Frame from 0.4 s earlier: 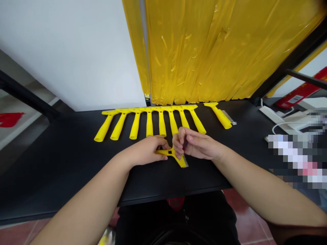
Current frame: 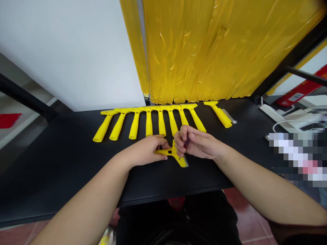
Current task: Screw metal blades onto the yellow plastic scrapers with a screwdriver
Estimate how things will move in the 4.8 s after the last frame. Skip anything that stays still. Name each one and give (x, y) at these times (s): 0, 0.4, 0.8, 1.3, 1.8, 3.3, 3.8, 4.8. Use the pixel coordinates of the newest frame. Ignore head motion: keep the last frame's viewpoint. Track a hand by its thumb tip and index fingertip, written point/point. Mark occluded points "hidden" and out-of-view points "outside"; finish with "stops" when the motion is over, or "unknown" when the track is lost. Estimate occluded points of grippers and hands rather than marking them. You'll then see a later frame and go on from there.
yellow plastic scraper: (169, 152) (169, 152) (168, 152) (168, 152) (168, 152) (170, 148) (170, 149) (165, 134)
small screwdriver: (185, 144) (185, 144) (186, 144) (185, 147) (191, 147) (189, 137) (187, 133) (194, 133)
left hand: (168, 158)/(168, 153) (168, 158)/(168, 153) (168, 158)/(167, 152) (167, 158)/(168, 152) (168, 158)/(167, 152) (170, 153)/(172, 148) (169, 152)/(172, 147) (165, 139)/(161, 136)
right hand: (190, 134)/(187, 142) (190, 138)/(186, 141) (194, 135)/(187, 138) (189, 138)/(188, 145) (189, 134)/(186, 151) (177, 142)/(180, 135) (180, 135)/(180, 136) (178, 139)/(180, 131)

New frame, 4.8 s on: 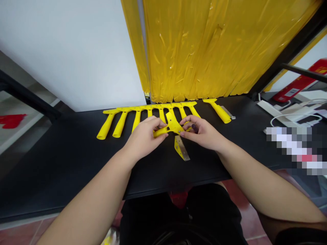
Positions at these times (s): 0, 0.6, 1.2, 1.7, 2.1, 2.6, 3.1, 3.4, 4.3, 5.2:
yellow plastic scraper: (167, 129) (165, 130) (156, 123) (156, 123) (158, 124) (159, 125) (159, 127) (159, 127) (159, 127) (162, 125)
small screwdriver: (194, 127) (193, 129) (188, 143) (190, 156) (205, 156) (208, 162) (224, 139) (228, 131) (238, 108) hidden
metal blade with yellow clamp plate: (181, 148) (181, 148) (180, 149) (178, 147) (178, 147) (198, 149) (214, 132) (208, 118) (212, 111) (214, 104)
left hand: (166, 134)/(163, 132) (165, 135)/(162, 132) (156, 128)/(154, 124) (157, 128)/(154, 125) (158, 129)/(156, 125) (160, 130)/(157, 127) (161, 131)/(158, 128) (161, 131)/(157, 128) (161, 131)/(157, 129) (167, 120)/(165, 119)
right hand: (179, 133)/(180, 126) (179, 133)/(180, 131) (180, 152)/(179, 150) (179, 155)/(177, 149) (179, 154)/(176, 152) (200, 156)/(194, 153) (215, 138)/(211, 136) (208, 123)/(208, 124) (211, 113)/(210, 112) (167, 142)/(174, 139)

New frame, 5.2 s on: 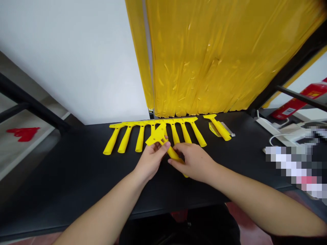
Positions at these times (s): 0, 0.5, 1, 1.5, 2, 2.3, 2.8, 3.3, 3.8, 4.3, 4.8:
yellow plastic scraper: (167, 145) (203, 126) (205, 127) (210, 130) stops
left hand: (171, 142)/(169, 139) (176, 155)/(175, 152) (177, 157)/(177, 157) (176, 155)/(175, 155) (176, 156)/(175, 156) (176, 156)/(175, 156) (175, 155)/(175, 156) (175, 158)/(176, 159) (177, 162)/(178, 163) stops
right hand: (170, 161)/(177, 159) (200, 128)/(205, 128) (202, 129)/(207, 129) (213, 125)/(217, 126) (209, 134)/(214, 131) (215, 126)/(219, 125) (209, 130)/(213, 128) (207, 130)/(213, 129) (208, 129)/(213, 128) (221, 129)/(223, 127) (220, 129)/(222, 127)

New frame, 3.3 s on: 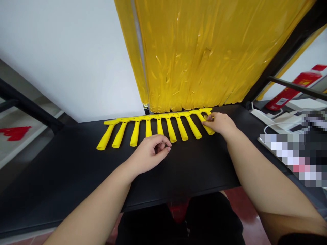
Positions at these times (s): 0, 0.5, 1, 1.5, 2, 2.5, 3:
left hand: (169, 149)/(170, 149) (170, 153)/(172, 154) stops
right hand: (203, 123)/(208, 122) (203, 122)/(208, 122) (216, 121)/(219, 119) (215, 122)/(217, 120) (206, 122)/(211, 122) (203, 125)/(208, 124) (197, 121)/(201, 122)

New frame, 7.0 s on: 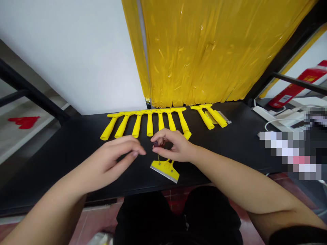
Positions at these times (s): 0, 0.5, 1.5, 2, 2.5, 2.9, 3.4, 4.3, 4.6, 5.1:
yellow plastic scraper: (171, 159) (178, 144) (165, 161) (167, 149) stops
small screwdriver: (157, 148) (160, 159) (174, 135) (181, 126) (176, 126) (176, 126) (175, 125) (175, 125) (173, 127) (173, 128)
left hand: (133, 155)/(143, 156) (170, 150)/(179, 144) (172, 169)/(173, 171) (161, 154)/(170, 148) (158, 150)/(170, 149) (159, 149)/(170, 148) (160, 149)/(171, 148) (162, 151)/(172, 150) stops
right hand: (154, 152)/(152, 143) (150, 169)/(148, 166) (159, 194)/(161, 195) (179, 124)/(178, 117) (173, 124)/(175, 119) (174, 124)/(176, 118) (172, 125)/(175, 120) (176, 117)/(178, 119) (175, 117)/(177, 122) (176, 114)/(176, 123)

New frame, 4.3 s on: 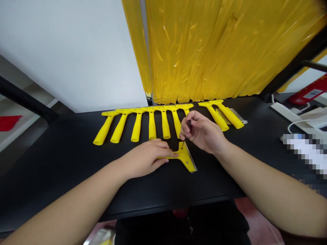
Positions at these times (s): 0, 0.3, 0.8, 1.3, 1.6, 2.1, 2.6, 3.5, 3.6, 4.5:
right hand: (188, 121)/(190, 122) (188, 121)/(189, 127) (189, 117)/(188, 128) (191, 114)/(187, 124) (189, 116)/(188, 131) (194, 113)/(183, 123) (190, 116)/(188, 122) (189, 119)/(189, 127) (190, 116)/(189, 130) (193, 109)/(189, 125)

